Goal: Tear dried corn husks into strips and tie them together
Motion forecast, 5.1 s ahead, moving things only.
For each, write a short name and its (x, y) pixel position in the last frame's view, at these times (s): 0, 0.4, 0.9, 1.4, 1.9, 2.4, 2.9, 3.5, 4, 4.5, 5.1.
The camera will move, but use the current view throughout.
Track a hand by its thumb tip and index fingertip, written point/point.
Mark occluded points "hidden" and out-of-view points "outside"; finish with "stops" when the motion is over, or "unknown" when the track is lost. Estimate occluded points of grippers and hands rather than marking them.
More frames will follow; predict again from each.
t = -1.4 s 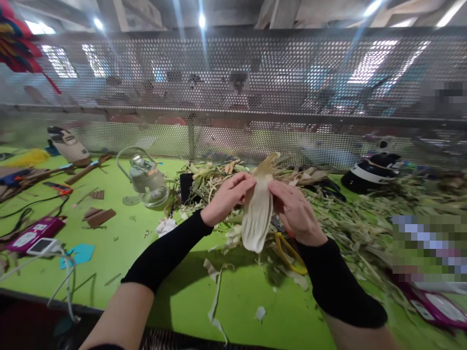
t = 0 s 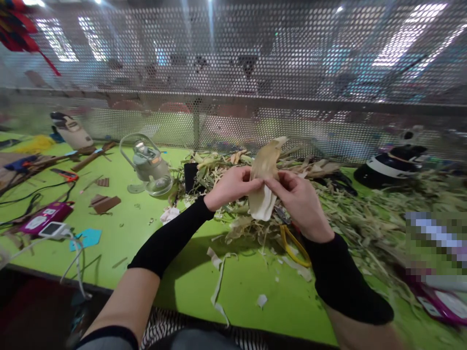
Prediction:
pale dried corn husk: (264, 179) (262, 180) (261, 180) (257, 192) (267, 190) (266, 191) (267, 190) (268, 188) (263, 185) (261, 188) (262, 189)
left hand: (264, 180)/(264, 181) (262, 180)/(258, 184) (254, 176)/(249, 181) (268, 187)/(260, 190) (265, 181)/(269, 188) (261, 185)/(269, 191) (264, 181)/(270, 188) (262, 192)/(273, 189) (262, 183)/(263, 183) (261, 184)/(257, 187) (262, 182)/(257, 187)
right hand: (261, 178)/(262, 179) (260, 178)/(262, 182) (272, 178)/(270, 184) unknown

